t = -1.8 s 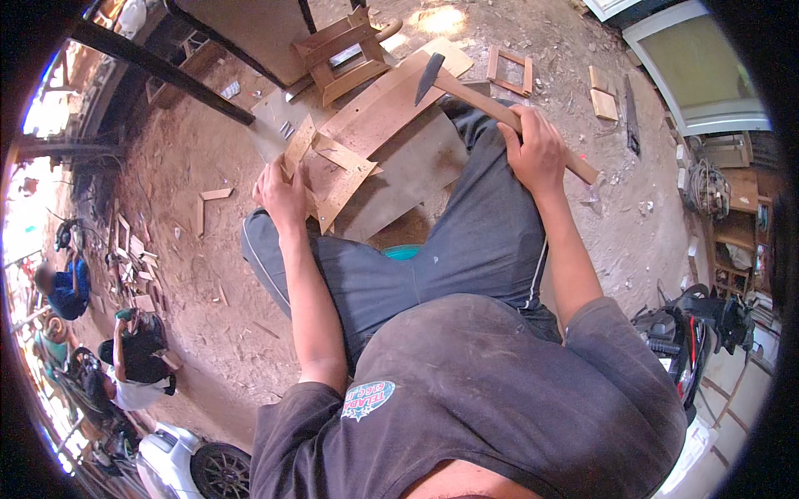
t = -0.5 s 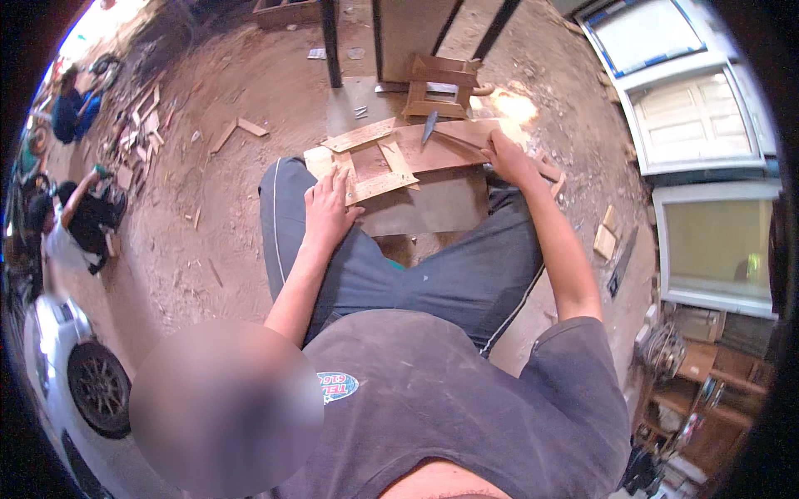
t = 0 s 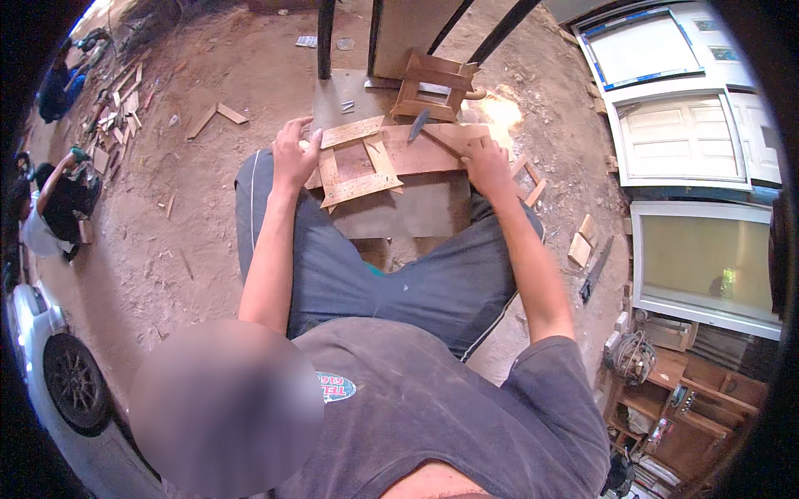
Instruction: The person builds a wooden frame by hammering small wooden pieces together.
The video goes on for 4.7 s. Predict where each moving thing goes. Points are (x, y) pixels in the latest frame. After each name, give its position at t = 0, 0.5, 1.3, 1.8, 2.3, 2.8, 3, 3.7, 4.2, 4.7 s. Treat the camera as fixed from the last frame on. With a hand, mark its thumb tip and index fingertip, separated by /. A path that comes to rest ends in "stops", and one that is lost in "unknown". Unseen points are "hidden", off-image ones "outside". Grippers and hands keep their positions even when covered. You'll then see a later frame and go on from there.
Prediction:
left hand: (324, 134)/(310, 119) (345, 149)/(335, 129) (344, 147)/(335, 128) (344, 148)/(335, 128) (336, 149)/(322, 125) (335, 213)/(329, 178) (333, 210)/(328, 177) (332, 148)/(328, 126) stops
right hand: (465, 157)/(473, 147) (397, 205)/(395, 209) (397, 189)/(388, 194) (401, 189)/(392, 191) (397, 180)/(393, 190) (389, 178)/(391, 189) (387, 177)/(390, 188) stops

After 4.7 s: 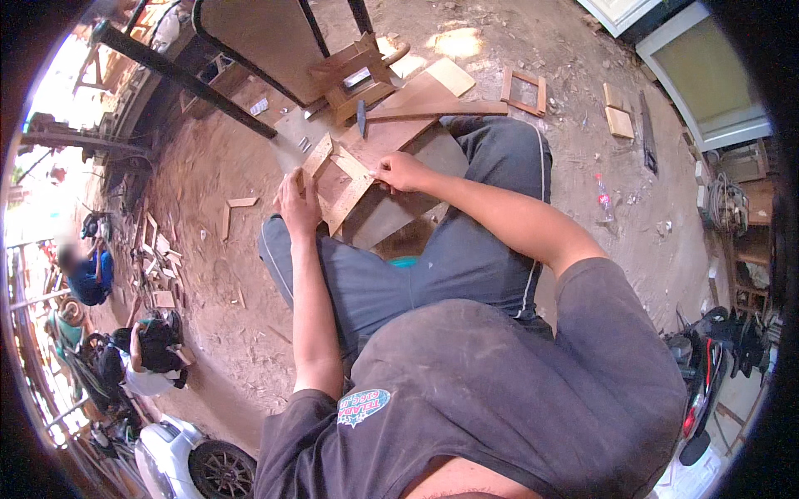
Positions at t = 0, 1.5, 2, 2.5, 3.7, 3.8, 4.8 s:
wooden-handled hammer: (423, 109) (420, 113) (422, 114) (419, 104) (417, 106) (417, 106) (401, 93)
small metal nail: hidden (307, 147) (289, 164) (289, 157) (314, 144) stops
left hand: (312, 181)/(299, 169) (307, 153)/(301, 152) (289, 159)/(289, 161) (290, 154)/(291, 152) (317, 142)/(315, 141) stops
right hand: (370, 174)/(383, 181) (421, 116)/(422, 102) (419, 121)/(420, 106) (408, 114)/(415, 99) (409, 112)/(412, 102) (409, 112)/(412, 102) (389, 101)/(396, 83)

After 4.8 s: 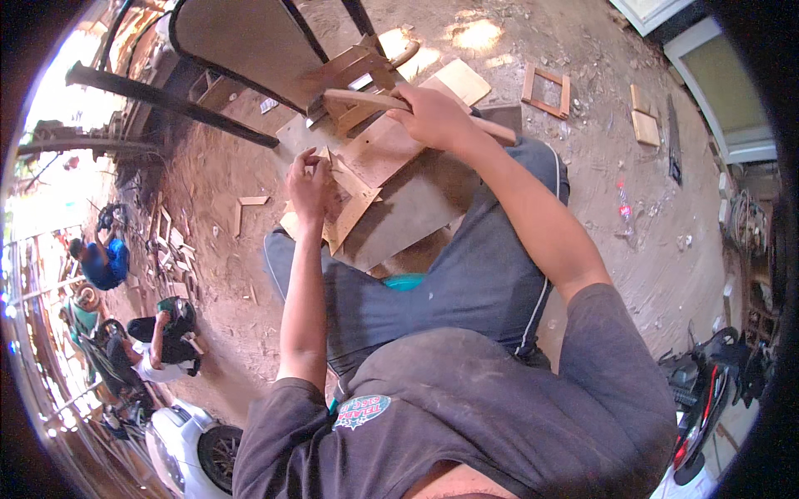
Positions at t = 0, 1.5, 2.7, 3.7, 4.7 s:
wooden-handled hammer: (402, 106) (383, 162) (382, 167) (380, 171) (419, 156)
small metal nail: (320, 157) (338, 153) (337, 154) (333, 156) hidden
left hand: (322, 159)/(317, 152) (341, 155)/(337, 156) (341, 157)/(336, 156) (340, 156)/(335, 156) (362, 189)/(323, 158)
right hand: (389, 115)/(398, 93) (382, 171)/(383, 152) (380, 178)/(384, 159) (380, 178)/(386, 160) (405, 158)/(412, 146)

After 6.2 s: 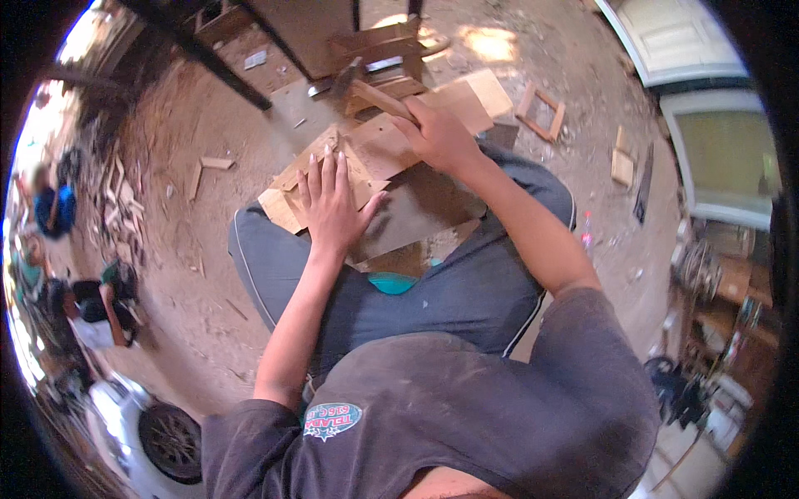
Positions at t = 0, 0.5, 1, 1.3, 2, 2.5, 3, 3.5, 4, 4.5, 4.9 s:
wooden-handled hammer: (412, 116) (400, 118) (401, 123) (403, 131) (398, 148) (402, 131) (406, 140) (397, 153) (421, 138) (402, 139) (426, 131)
left hand: (382, 193)/(342, 154) (370, 199)/(367, 173) (367, 196)/(363, 169) (356, 177)/(321, 147) (365, 163)/(314, 140) (369, 162)/(315, 140) (368, 162)/(315, 140) (369, 161)/(315, 140) (365, 160)/(314, 139) stops
right hand: (397, 121)/(410, 117) (384, 122)/(401, 116) (382, 125)/(398, 119) (385, 132)/(398, 126) (388, 148)/(398, 141) (391, 144)/(405, 139) (391, 150)/(400, 142) (390, 154)/(402, 148) (402, 150)/(413, 144) (397, 144)/(410, 144) (423, 139)/(430, 129)

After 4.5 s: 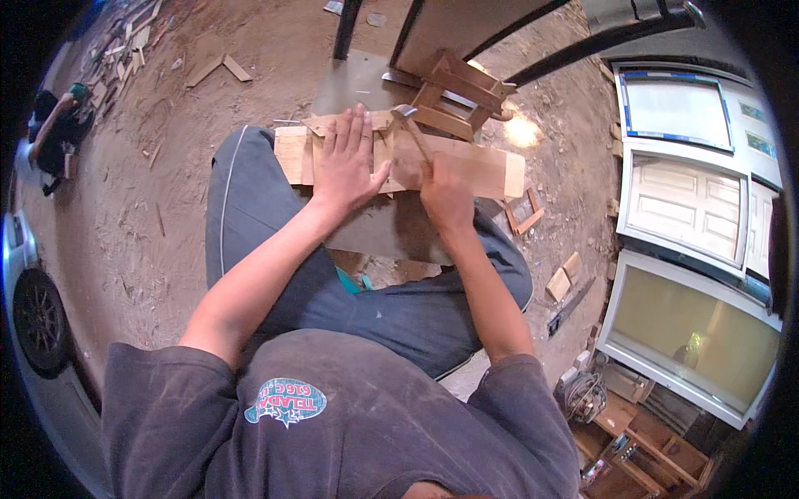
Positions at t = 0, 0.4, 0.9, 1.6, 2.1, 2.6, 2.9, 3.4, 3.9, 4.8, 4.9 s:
wooden-handled hammer: (432, 165) (462, 173) (455, 156) (450, 154) (448, 159) (438, 197) (421, 175) (414, 174) stops
right hand: (427, 166)/(435, 172) (455, 177)/(466, 174) (458, 158)/(461, 150) (446, 148)/(453, 146) (445, 156)/(450, 150) (428, 193)/(439, 169) (411, 178)/(425, 157) (407, 175)/(422, 154) (404, 176)/(420, 159) stops

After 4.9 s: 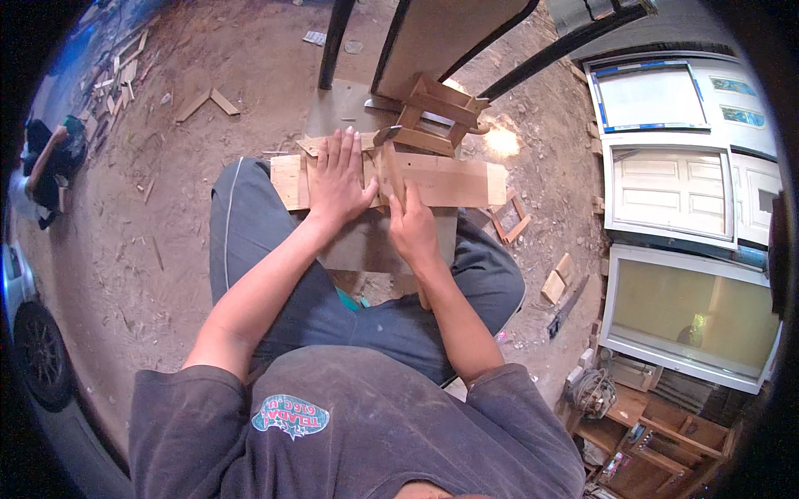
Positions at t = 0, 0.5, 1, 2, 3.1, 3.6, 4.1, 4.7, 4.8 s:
wooden-handled hammer: (399, 196) (417, 184) (393, 201) (433, 165) (430, 163) (428, 200) (406, 205) (392, 202) (392, 203)
left hand: (374, 179)/(355, 134) (372, 178)/(354, 134) (368, 177)/(353, 134) (366, 178)/(356, 136) (363, 178)/(357, 134) (356, 164)/(350, 128) (338, 179)/(327, 137) (335, 174)/(328, 135) (335, 173)/(328, 135)
right hand: (395, 196)/(405, 180) (401, 188)/(414, 171) (392, 195)/(403, 180) (433, 172)/(437, 169) (432, 164)/(436, 162) (405, 192)/(415, 202) (384, 192)/(397, 195) (373, 191)/(382, 190) (373, 192)/(382, 190)

